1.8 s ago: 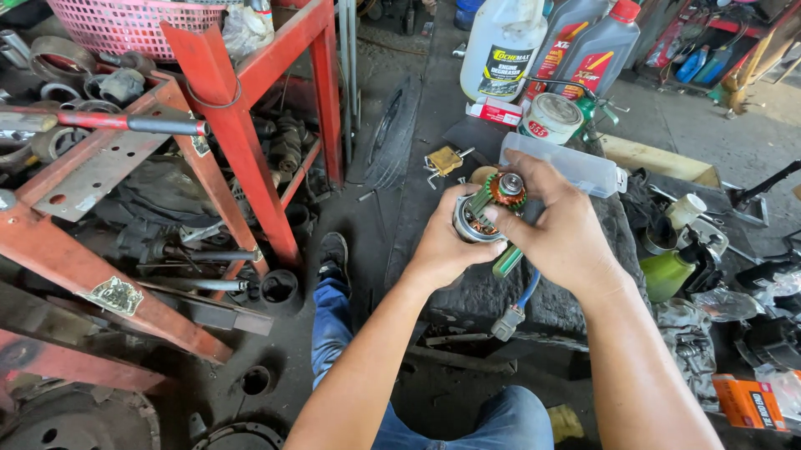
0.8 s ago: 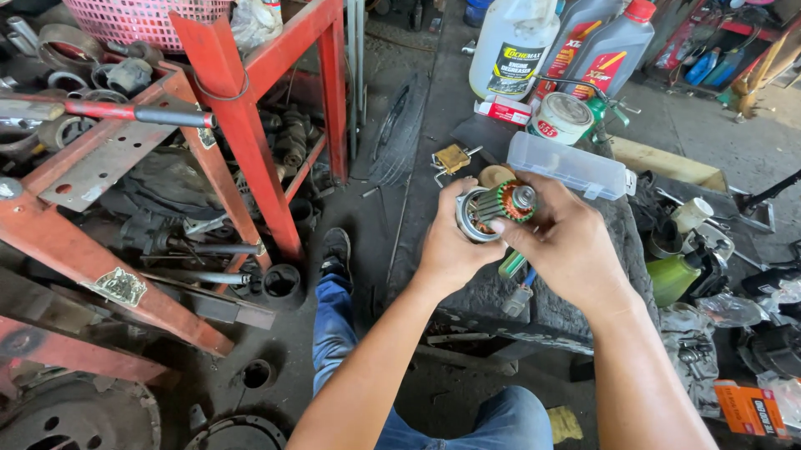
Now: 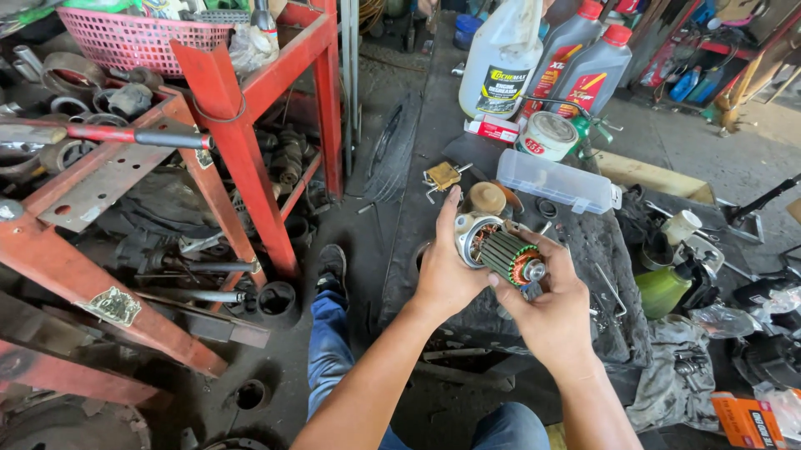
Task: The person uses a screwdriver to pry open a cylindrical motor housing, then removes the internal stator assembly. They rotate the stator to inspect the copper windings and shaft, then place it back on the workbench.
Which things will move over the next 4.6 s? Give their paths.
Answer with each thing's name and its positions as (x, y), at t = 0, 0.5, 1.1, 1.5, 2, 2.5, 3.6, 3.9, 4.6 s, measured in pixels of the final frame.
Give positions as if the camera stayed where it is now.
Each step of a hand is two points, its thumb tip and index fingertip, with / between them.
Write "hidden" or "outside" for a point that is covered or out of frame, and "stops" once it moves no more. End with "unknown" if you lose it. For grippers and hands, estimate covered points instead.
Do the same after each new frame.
motor armature with copper windings and metal end housing: (498, 250) (496, 256) (489, 259) (488, 260) (486, 260) (488, 260) (490, 263) (487, 259) (511, 216)
left hand: (495, 271)/(453, 188) (490, 267)/(456, 194) (492, 258)/(450, 195) (491, 258)/(448, 195) (492, 257)/(449, 198) (491, 258)/(454, 203) (491, 259)/(460, 209) (489, 257)/(458, 207) (532, 258)/(493, 197)
right hand: (493, 281)/(526, 236) (489, 290)/(525, 249) (485, 290)/(516, 254) (485, 289)/(510, 253) (485, 291)/(508, 256) (484, 293)/(512, 260) (483, 295)/(512, 267) (483, 290)/(510, 257) (501, 222)/(511, 195)

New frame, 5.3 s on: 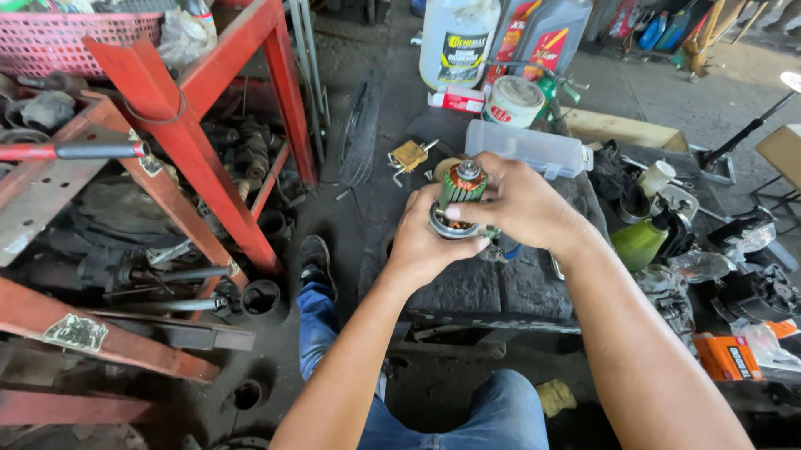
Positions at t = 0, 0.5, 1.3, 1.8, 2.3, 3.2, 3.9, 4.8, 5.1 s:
motor armature with copper windings and metal end housing: (459, 200) (459, 200) (474, 215) (473, 216) (472, 214) (501, 188) (512, 187) (512, 186) (508, 191)
left hand: (484, 248)/(452, 194) (488, 241)/(465, 210) (486, 255)/(466, 206) (485, 258)/(470, 211) (486, 258)/(471, 212) (511, 156)/(501, 188) (519, 144)/(523, 186) (517, 144)/(520, 181) (518, 155)/(520, 188)
right hand: (452, 216)/(460, 184) (442, 208)/(461, 186) (462, 216)/(477, 190) (466, 216)/(481, 194) (464, 212)/(481, 196) (482, 131)/(510, 159) (492, 127)/(494, 129) (489, 124)/(493, 130) (490, 126)/(516, 157)

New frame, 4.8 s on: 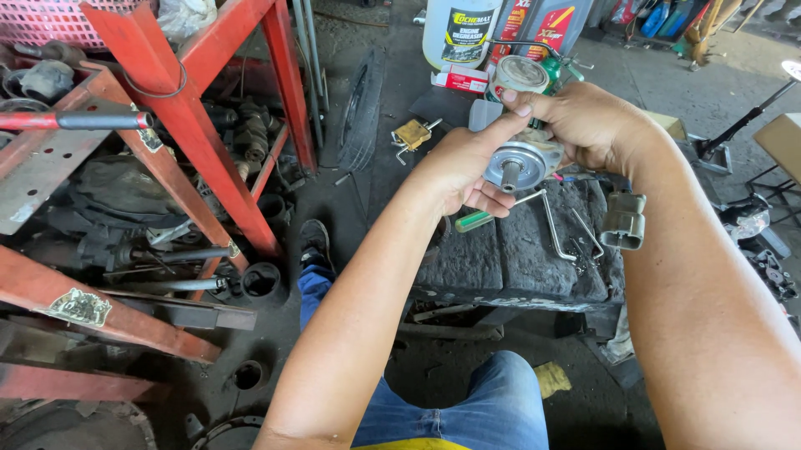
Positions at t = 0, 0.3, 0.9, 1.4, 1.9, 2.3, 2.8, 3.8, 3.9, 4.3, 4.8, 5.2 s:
motor armature with copper windings and metal end housing: (521, 157) (516, 163) (478, 212) (473, 210) (476, 211) (472, 211) (460, 211) (461, 211) (460, 211) (465, 216) (465, 218) (474, 226)
left hand: (529, 110)/(528, 152) (529, 122)/(528, 159) (488, 250)/(474, 183) (476, 233)/(460, 181) (486, 236)/(464, 178) (485, 240)/(461, 181) (474, 250)/(470, 185) (473, 249)/(478, 187) (472, 249)/(477, 187) (465, 253)/(480, 189) (463, 253)/(481, 191) (456, 262)/(486, 205)
right hand: (499, 93)/(502, 102) (499, 97)/(524, 129) (485, 214)/(482, 180) (497, 207)/(476, 180) (501, 207)/(477, 183) (516, 193)/(487, 174) (501, 231)/(497, 206) (485, 243)/(505, 216) (484, 245)/(504, 216) (482, 249)/(500, 223) (481, 252)/(502, 224) (502, 233)/(519, 176)

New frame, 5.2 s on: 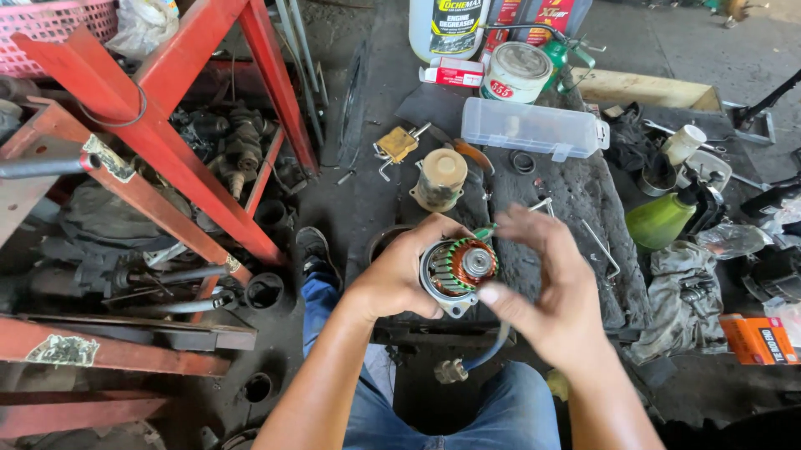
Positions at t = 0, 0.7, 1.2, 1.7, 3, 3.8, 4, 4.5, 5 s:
motor armature with copper windings and metal end housing: (458, 269) (454, 264) (458, 260) (505, 246) (591, 245) (601, 260) stops
left hand: (438, 312)/(472, 242) (444, 319)/(449, 251) (460, 313)/(469, 226) (461, 307)/(464, 209) (456, 294)/(467, 223) (458, 293)/(471, 227) (459, 295)/(472, 228) (465, 276)/(475, 247) (465, 275)/(474, 247)
right hand: (484, 293)/(505, 216) (430, 257)/(438, 236) (441, 238)/(449, 224) (520, 271)/(502, 269) (609, 278)/(554, 273) (648, 305)/(586, 283) (652, 317)/(591, 305) (619, 287)/(571, 269) (615, 283)/(567, 300)

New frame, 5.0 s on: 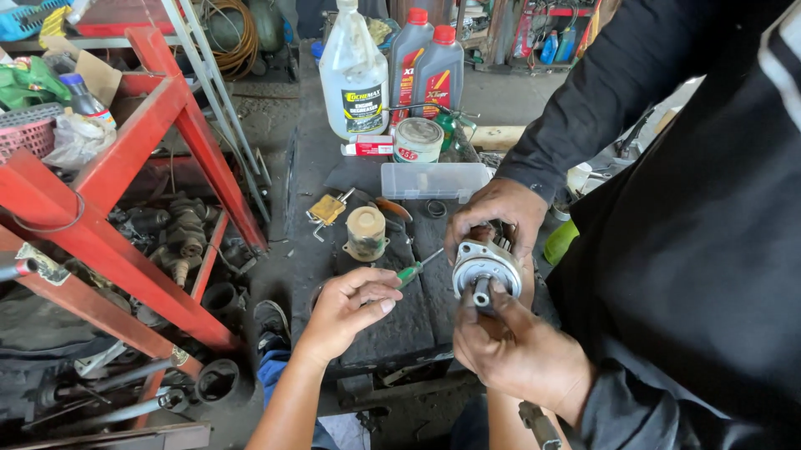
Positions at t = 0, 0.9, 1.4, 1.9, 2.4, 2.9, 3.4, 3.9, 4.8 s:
motor armature with copper windings and metal end housing: (487, 269) (438, 287) (441, 312) (440, 300) (412, 290) (389, 287) (391, 290) (388, 282) (377, 276)
left hand: (391, 305)/(395, 280) (421, 327)/(410, 281) (438, 349)/(413, 299) (431, 354)/(396, 286) (437, 347)/(409, 276) (415, 334)/(385, 276) (403, 309)/(390, 279) (399, 321)/(380, 275) (402, 298)/(378, 267)
right hand: (501, 286)/(471, 307) (473, 311)/(449, 303) (526, 297)/(464, 289) (572, 299)/(550, 289) (393, 265)/(397, 256) (364, 279)/(367, 263) (358, 307)/(362, 285) (352, 296)/(357, 270) (357, 268)/(363, 254)

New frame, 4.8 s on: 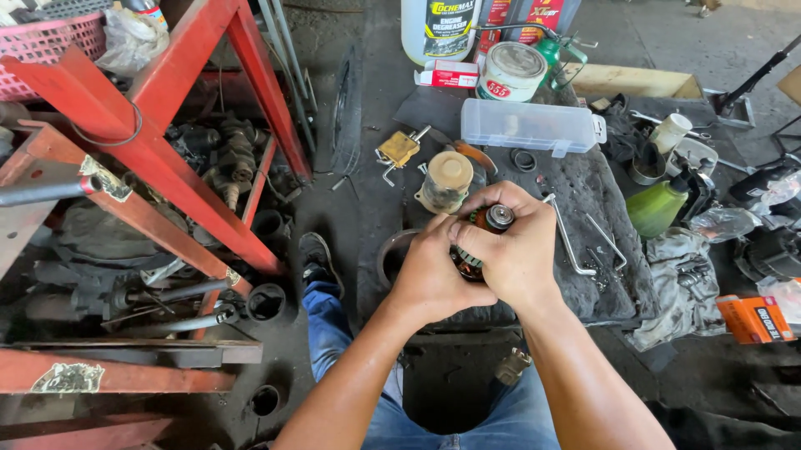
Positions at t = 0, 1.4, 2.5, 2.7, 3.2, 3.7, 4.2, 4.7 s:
motor armature with copper windings and metal end housing: (479, 243) (475, 240) (464, 247) (463, 245) (511, 241) (566, 271) (574, 262) (573, 272)
left hand: (510, 273)/(480, 232) (508, 284)/(469, 235) (491, 276)/(470, 229) (491, 276)/(471, 231) (544, 276)/(522, 232) (595, 299)/(569, 269) (610, 273)/(576, 252) (610, 280)/(573, 260)
right hand: (454, 229)/(464, 213) (451, 223)/(460, 210) (570, 267)/(547, 217) (542, 277)/(531, 238) (538, 307)/(532, 249) (578, 323)/(579, 281) (561, 318)/(586, 289) (547, 326)/(579, 291)

